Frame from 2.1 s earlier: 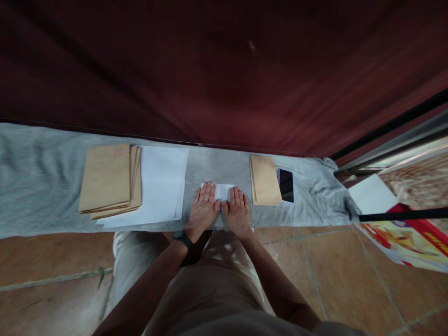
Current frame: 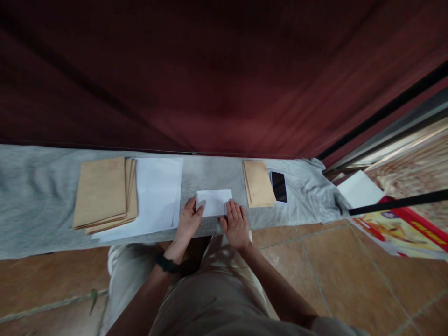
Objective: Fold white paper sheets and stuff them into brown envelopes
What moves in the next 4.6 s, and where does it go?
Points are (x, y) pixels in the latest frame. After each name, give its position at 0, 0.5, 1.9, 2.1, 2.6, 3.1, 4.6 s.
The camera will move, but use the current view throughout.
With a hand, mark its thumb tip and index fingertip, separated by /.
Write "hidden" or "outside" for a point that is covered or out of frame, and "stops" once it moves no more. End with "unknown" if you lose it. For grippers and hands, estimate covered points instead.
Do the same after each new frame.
left hand: (203, 205)/(200, 196) (202, 207)/(192, 193) (203, 205)/(203, 209) (203, 205)/(203, 207) (202, 205)/(199, 204) (204, 204)/(201, 199) (213, 209)/(205, 195)
right hand: (222, 219)/(227, 203) (223, 219)/(227, 203) (233, 195)/(229, 186) (231, 198)/(228, 188) (216, 209)/(215, 198) (216, 209)/(215, 197) (227, 209)/(231, 194)

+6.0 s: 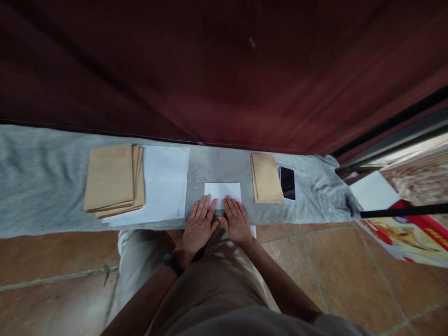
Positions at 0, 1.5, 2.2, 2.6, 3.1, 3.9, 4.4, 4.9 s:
left hand: (217, 219)/(216, 201) (217, 219)/(213, 200) (221, 202)/(213, 186) (220, 203)/(211, 186) (219, 203)/(212, 186) (221, 213)/(219, 197) (220, 218)/(214, 199) (217, 219)/(211, 201)
right hand: (221, 218)/(224, 202) (226, 202)/(230, 189) (227, 202)/(230, 189) (227, 201)/(230, 188) (224, 200)/(226, 187) (225, 201)/(227, 188) (225, 201)/(227, 188) (229, 204)/(237, 189)

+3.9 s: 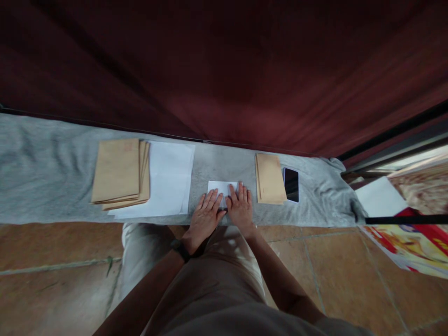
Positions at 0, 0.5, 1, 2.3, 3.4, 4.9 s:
left hand: (223, 211)/(222, 196) (222, 216)/(217, 197) (219, 217)/(214, 198) (215, 200)/(217, 198) (210, 194)/(208, 188) (217, 221)/(217, 202)
right hand: (227, 199)/(230, 186) (227, 199)/(231, 186) (231, 202)/(240, 188) (242, 201)/(237, 196) (221, 201)/(221, 189) (226, 204)/(228, 191)

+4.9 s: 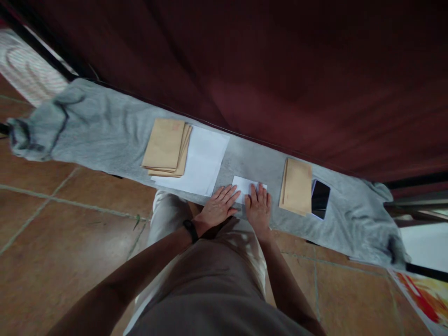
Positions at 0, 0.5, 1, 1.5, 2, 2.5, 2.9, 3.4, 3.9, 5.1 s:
brown envelope: (165, 144) (165, 144) (165, 144) (165, 144) (154, 140) (186, 152) (216, 172) (216, 177) (219, 177) (222, 184)
left hand: (236, 212)/(240, 194) (236, 212)/(238, 194) (235, 214)/(236, 195) (165, 156)/(140, 146) (154, 156)/(133, 146) (183, 166)/(181, 163) (219, 186)/(216, 182) (224, 193)/(217, 191) (232, 208)/(234, 198) (226, 206)/(242, 177)
right hand: (247, 198)/(252, 186) (250, 202)/(258, 190) (244, 200)/(247, 188) (243, 201)/(247, 188) (244, 200)/(247, 187) (245, 199)/(248, 187) (240, 191)/(236, 185) (239, 191)/(236, 187) (242, 191)/(240, 185) (248, 194)/(244, 187)

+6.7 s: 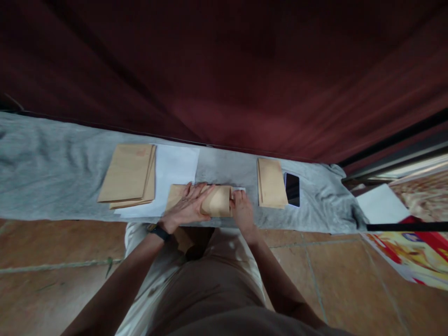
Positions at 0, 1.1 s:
right hand: (232, 202)/(229, 197) (223, 198)/(219, 197)

